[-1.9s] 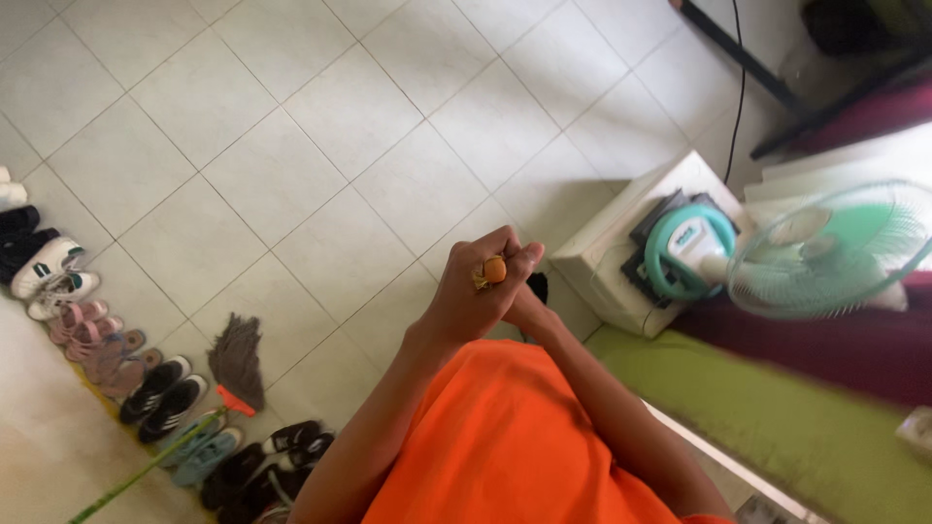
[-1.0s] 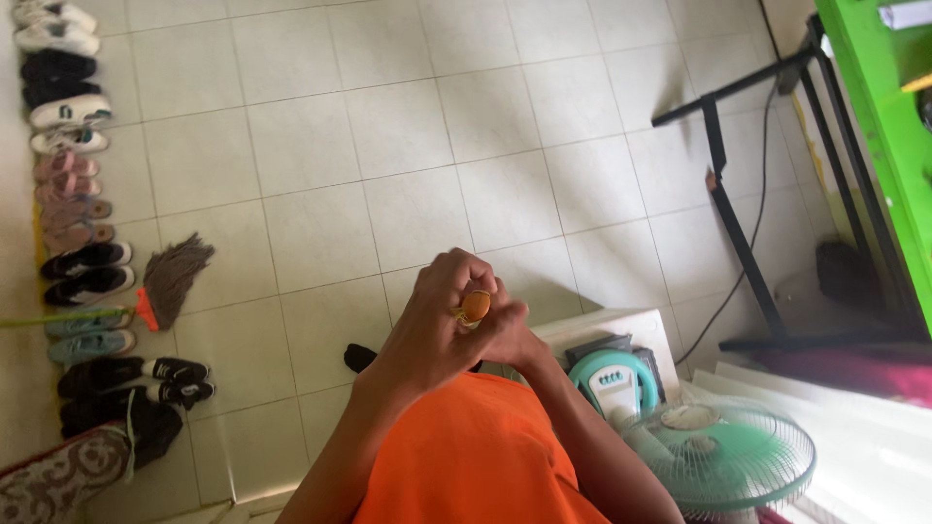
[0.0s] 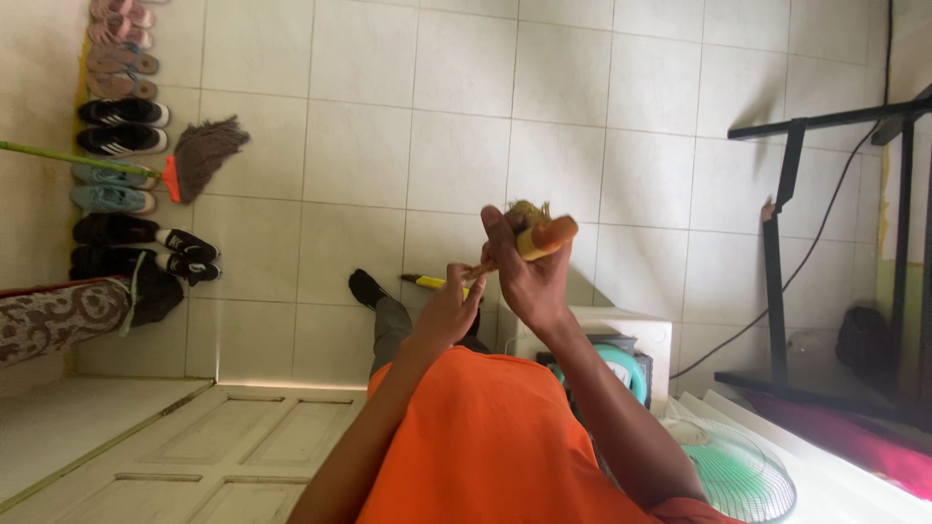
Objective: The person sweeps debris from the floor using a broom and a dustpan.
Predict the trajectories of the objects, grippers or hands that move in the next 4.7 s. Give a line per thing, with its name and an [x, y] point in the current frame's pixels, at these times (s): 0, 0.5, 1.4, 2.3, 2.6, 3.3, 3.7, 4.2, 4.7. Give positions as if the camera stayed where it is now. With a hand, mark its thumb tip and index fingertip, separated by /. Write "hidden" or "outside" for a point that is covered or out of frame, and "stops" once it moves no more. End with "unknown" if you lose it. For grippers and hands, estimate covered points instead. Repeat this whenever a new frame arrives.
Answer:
yellow broom with patterned handle and orange tip: [488, 266] [474, 252] [455, 225] [392, 198] [396, 225] [424, 265] [425, 267] [430, 254] [427, 243]
left hand: [481, 283]/[464, 272] [475, 271]/[465, 263] [460, 229]/[452, 229] [389, 199]/[386, 183] [392, 233]/[386, 219] [431, 270]/[417, 256] [439, 263]/[418, 255] [446, 247]/[431, 239] [443, 235]/[437, 227]
right hand: [487, 213]/[498, 244] [455, 195]/[476, 215] [434, 210]/[460, 246] [410, 170]/[444, 217] [443, 161]/[453, 218] [460, 190]/[481, 234] [432, 213]/[462, 258] [414, 230]/[453, 272] [373, 264]/[417, 288]

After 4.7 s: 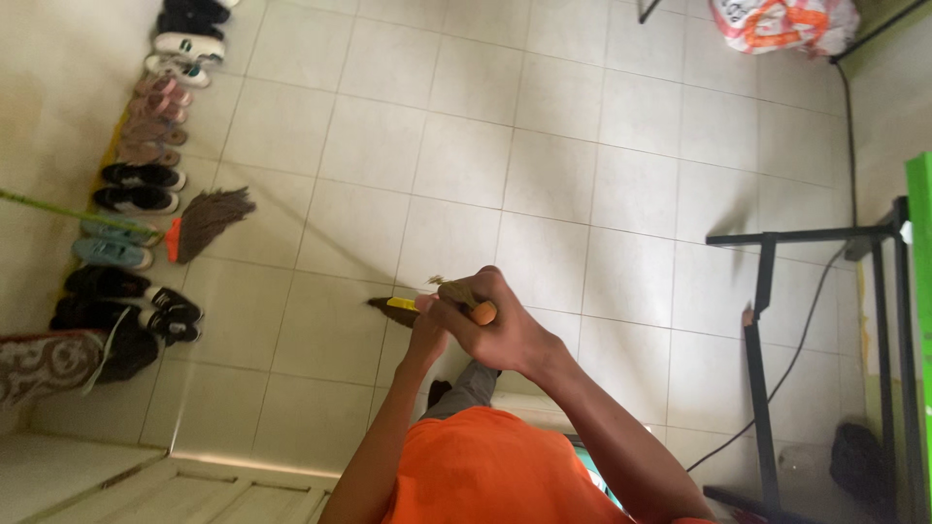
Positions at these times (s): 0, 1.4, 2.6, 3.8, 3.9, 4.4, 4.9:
yellow broom with patterned handle and orange tip: [446, 304] [388, 327] [365, 260] [388, 158] [381, 156] [337, 171] [361, 185]
left hand: [449, 304]/[441, 299] [388, 316]/[376, 302] [373, 282]/[364, 269] [393, 198]/[393, 191] [385, 192]/[384, 188] [339, 211]/[318, 200] [369, 221]/[349, 211]
right hand: [427, 303]/[462, 326] [459, 303]/[477, 350] [386, 197]/[405, 232] [391, 77]/[395, 106] [393, 65]/[401, 102] [399, 61]/[399, 106] [387, 90]/[398, 132]

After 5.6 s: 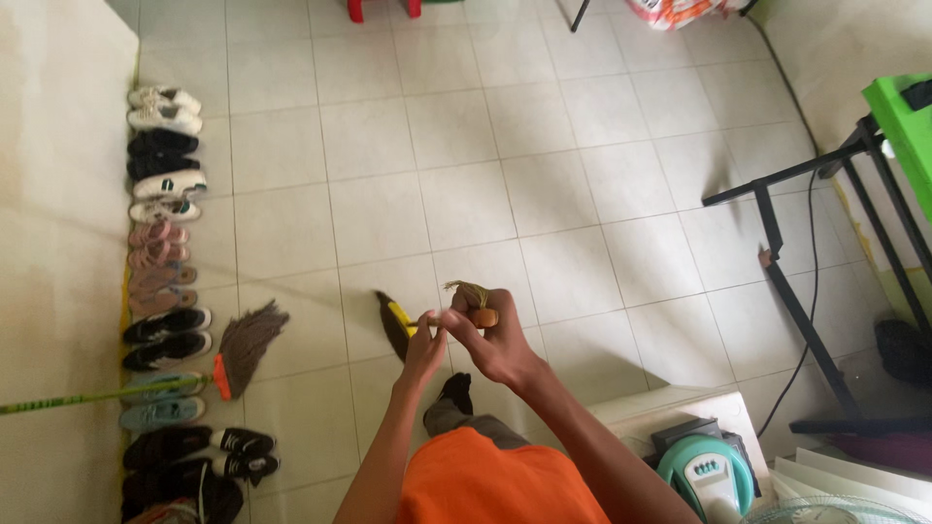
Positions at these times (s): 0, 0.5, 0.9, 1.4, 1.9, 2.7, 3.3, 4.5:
yellow broom with patterned handle and orange tip: [434, 320] [435, 328] [441, 326] [441, 324] [410, 341] [356, 349] [336, 325] [287, 276]
left hand: [444, 320]/[430, 311] [449, 329]/[434, 317] [444, 319]/[434, 315] [455, 322]/[439, 308] [428, 337]/[414, 329] [372, 349]/[344, 339] [363, 332]/[344, 320] [342, 291]/[338, 282]
right hand: [450, 303]/[477, 326] [477, 346]/[452, 352] [489, 333]/[474, 343] [473, 353]/[467, 357] [455, 384]/[449, 379] [426, 326]/[402, 346] [353, 291]/[361, 318] [190, 296]/[242, 312]

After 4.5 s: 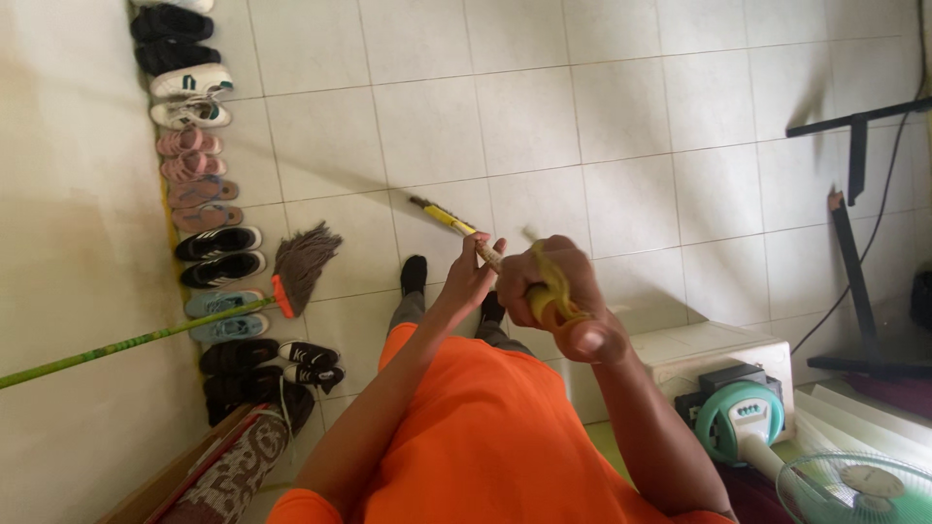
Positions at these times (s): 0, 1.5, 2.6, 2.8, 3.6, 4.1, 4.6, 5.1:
yellow broom with patterned handle and orange tip: [489, 255] [470, 198] [623, 338] [638, 367] [680, 437] [668, 422] [656, 428] [644, 424]
left hand: [500, 252]/[485, 241] [478, 210]/[466, 190] [570, 317]/[569, 294] [563, 308]/[559, 294] [656, 346]/[656, 338] [783, 512]/[807, 476] outside outside/[762, 505]
right hand: [583, 337]/[539, 321] [589, 224]/[533, 244] outside/[731, 462] outside/[757, 482] [703, 423]/[691, 445] [595, 372]/[605, 374] [563, 360]/[564, 357] [591, 387]/[593, 382]

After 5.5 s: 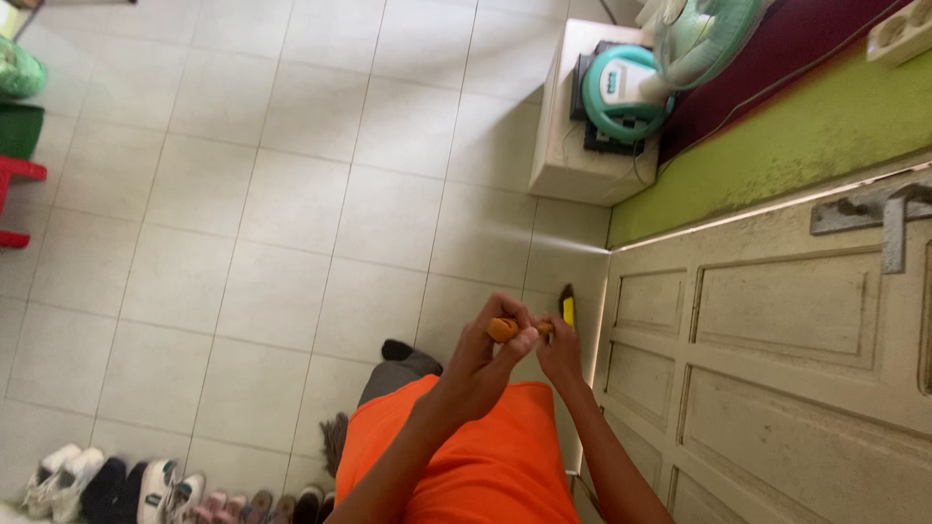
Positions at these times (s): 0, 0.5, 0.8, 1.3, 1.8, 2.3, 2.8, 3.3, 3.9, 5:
yellow broom with patterned handle and orange tip: [536, 327] [512, 307] [515, 294] [501, 291] [472, 278] [472, 270] [423, 263] [362, 257] [310, 243] [462, 231]
left hand: [530, 332]/[523, 329] [507, 313]/[504, 322] [544, 301]/[542, 320] [612, 319]/[575, 340] [556, 297]/[521, 323] [469, 267]/[472, 259] [412, 246]/[399, 267] [353, 240]/[337, 257] [317, 267]/[298, 285] [452, 203]/[433, 235]
right hand: [538, 334]/[541, 323] [498, 320]/[505, 306] [492, 305]/[495, 296] [465, 285]/[468, 279] [486, 274]/[482, 276] [506, 259]/[481, 243] [425, 268]/[438, 261] [393, 257]/[378, 269] [346, 241]/[342, 243] [468, 239]/[475, 244]

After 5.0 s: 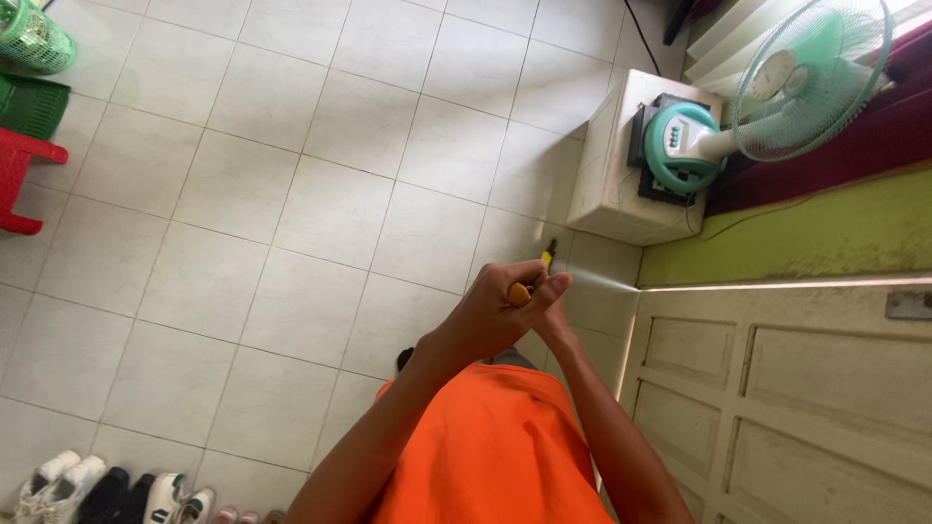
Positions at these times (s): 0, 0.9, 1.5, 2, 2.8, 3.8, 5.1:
yellow broom with patterned handle and orange tip: [530, 284] [534, 216] [599, 171] [594, 192] [553, 171] [579, 181] [420, 294]
left hand: [565, 281]/[533, 305] [635, 195]/[599, 235] [719, 148]/[665, 188] [642, 148]/[615, 183] [627, 132]/[598, 175] [699, 146]/[664, 194] [459, 275]/[442, 316]
right hand: [516, 280]/[521, 285] [542, 221]/[510, 230] [643, 186]/[605, 199] [568, 215]/[573, 213] [529, 198]/[519, 199] [587, 193]/[563, 214] [474, 265]/[449, 274]

